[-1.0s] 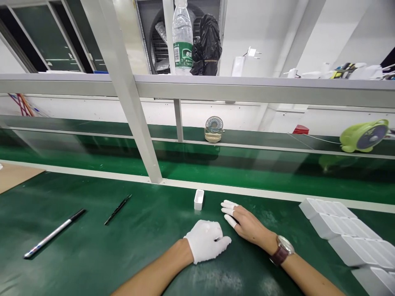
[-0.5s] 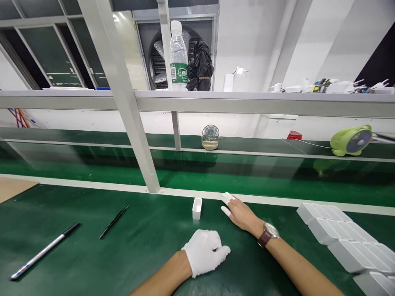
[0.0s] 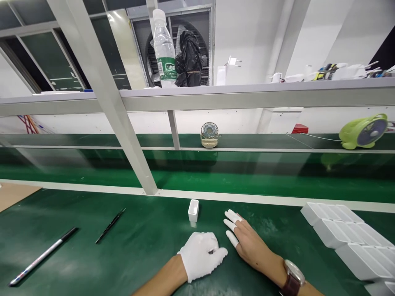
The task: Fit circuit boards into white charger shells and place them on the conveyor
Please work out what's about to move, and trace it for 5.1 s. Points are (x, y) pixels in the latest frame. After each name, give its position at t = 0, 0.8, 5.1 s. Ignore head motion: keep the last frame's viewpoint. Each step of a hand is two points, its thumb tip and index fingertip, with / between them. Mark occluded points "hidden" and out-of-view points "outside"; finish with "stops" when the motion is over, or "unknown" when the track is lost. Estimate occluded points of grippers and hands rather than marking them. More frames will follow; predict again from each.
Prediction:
left hand: (222, 249)/(213, 262) (247, 251)/(242, 259) unknown
right hand: (231, 233)/(223, 221) (239, 243)/(222, 231) (229, 240)/(221, 231)

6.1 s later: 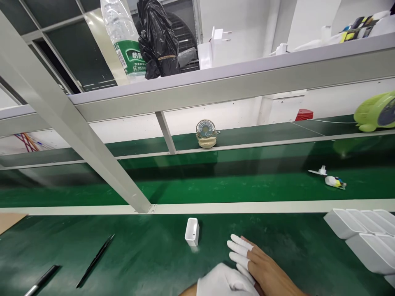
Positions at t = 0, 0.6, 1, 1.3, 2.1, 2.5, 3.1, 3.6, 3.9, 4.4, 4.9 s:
white charger shell: (192, 232) (192, 232) (192, 232) (192, 232) (193, 227) (193, 224) (195, 226) (203, 236) (203, 238) (206, 242) (217, 261)
circuit board with plug cap: (333, 181) (333, 181) (333, 181) (333, 181) (333, 181) (333, 181) (242, 195) outside outside (242, 277) outside
right hand: (243, 269)/(227, 253) (244, 266)/(229, 249) (245, 267)/(230, 250) (241, 264)/(229, 248) (245, 249)/(239, 228) (251, 228)/(247, 212) (247, 192)/(250, 184) (269, 290)/(256, 266) (254, 274)/(244, 237) (260, 264)/(249, 236) outside/(245, 278)

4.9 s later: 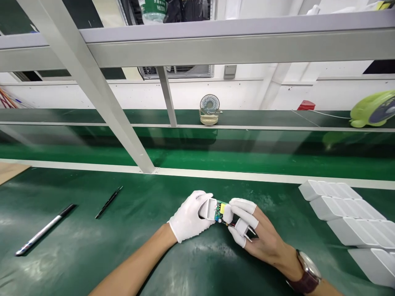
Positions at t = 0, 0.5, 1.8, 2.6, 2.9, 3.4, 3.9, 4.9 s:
white charger shell: (209, 209) (208, 211) (211, 213) (216, 215) (219, 213) (217, 213) (219, 212) (224, 213)
circuit board with plug cap: (223, 213) (225, 212) (225, 212) (214, 205) (216, 202) (207, 217) (210, 216) (223, 203)
left hand: (211, 219)/(212, 195) (213, 219)/(216, 198) (215, 221)/(219, 202) (215, 211)/(218, 205) (217, 211)/(219, 206) (215, 221)/(217, 205) (216, 224)/(213, 192) (218, 217)/(220, 198)
right hand: (238, 227)/(234, 208) (236, 228)/(231, 210) (232, 228)/(228, 209) (231, 227)/(222, 214) (230, 224)/(219, 215) (226, 222)/(215, 215) (225, 219)/(215, 211) (228, 204)/(219, 202)

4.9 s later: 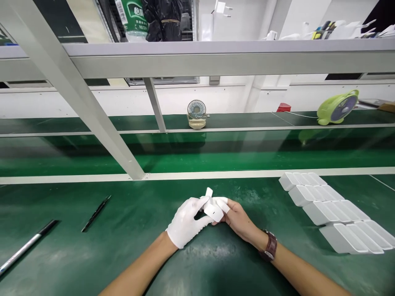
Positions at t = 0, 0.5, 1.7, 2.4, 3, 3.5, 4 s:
white charger shell: (214, 211) (215, 211) (212, 209) (205, 210) (174, 178) (164, 161) (111, 158)
circuit board with plug cap: (208, 198) (202, 200) (205, 195) (207, 205) (175, 176) (165, 156) (84, 159)
left hand: (209, 216)/(210, 198) (209, 214)/(208, 197) (208, 214)/(207, 199) (208, 216)/(208, 209) (182, 180)/(177, 179) (172, 167)/(170, 165) (239, 174)/(237, 173)
right hand: (217, 202)/(209, 202) (218, 201)/(208, 205) (215, 210)/(210, 199) (216, 217)/(207, 206) (216, 220)/(211, 202) (215, 223)/(205, 215) (211, 218)/(211, 211)

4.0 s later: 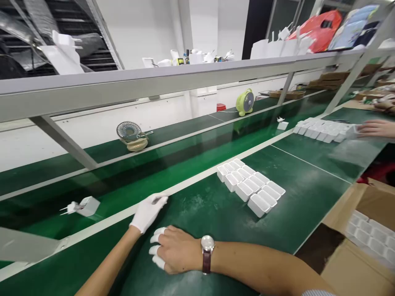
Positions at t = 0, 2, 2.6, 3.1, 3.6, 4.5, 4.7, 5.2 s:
white charger shell: (257, 206) (202, 205) (151, 239) (146, 240) (147, 241) (143, 238) stops
left hand: (177, 195)/(177, 194) (202, 215)/(195, 219) (134, 254)/(134, 232) (139, 258)/(134, 230) (146, 253)/(138, 234) (143, 246)/(134, 226) (141, 244)/(134, 226) (139, 245)/(134, 227)

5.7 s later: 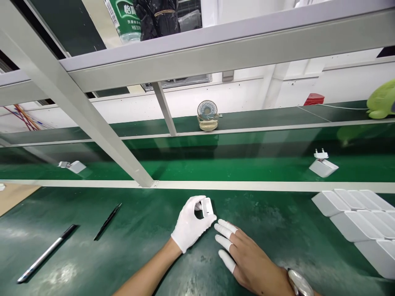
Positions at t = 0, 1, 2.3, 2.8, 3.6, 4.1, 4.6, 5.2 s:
left hand: (211, 216)/(206, 198) (205, 212)/(203, 199) (226, 247)/(214, 255) (225, 248)/(213, 255) (224, 250)/(212, 256) (224, 249)/(215, 260) (225, 249)/(215, 259) (226, 266)/(216, 265)
right hand: (223, 252)/(213, 237) (223, 252)/(215, 239) (228, 259)/(228, 259) (232, 262)/(229, 259) (229, 261)/(228, 257) (229, 260)/(230, 261) (228, 260)/(228, 257) (235, 260)/(233, 263)

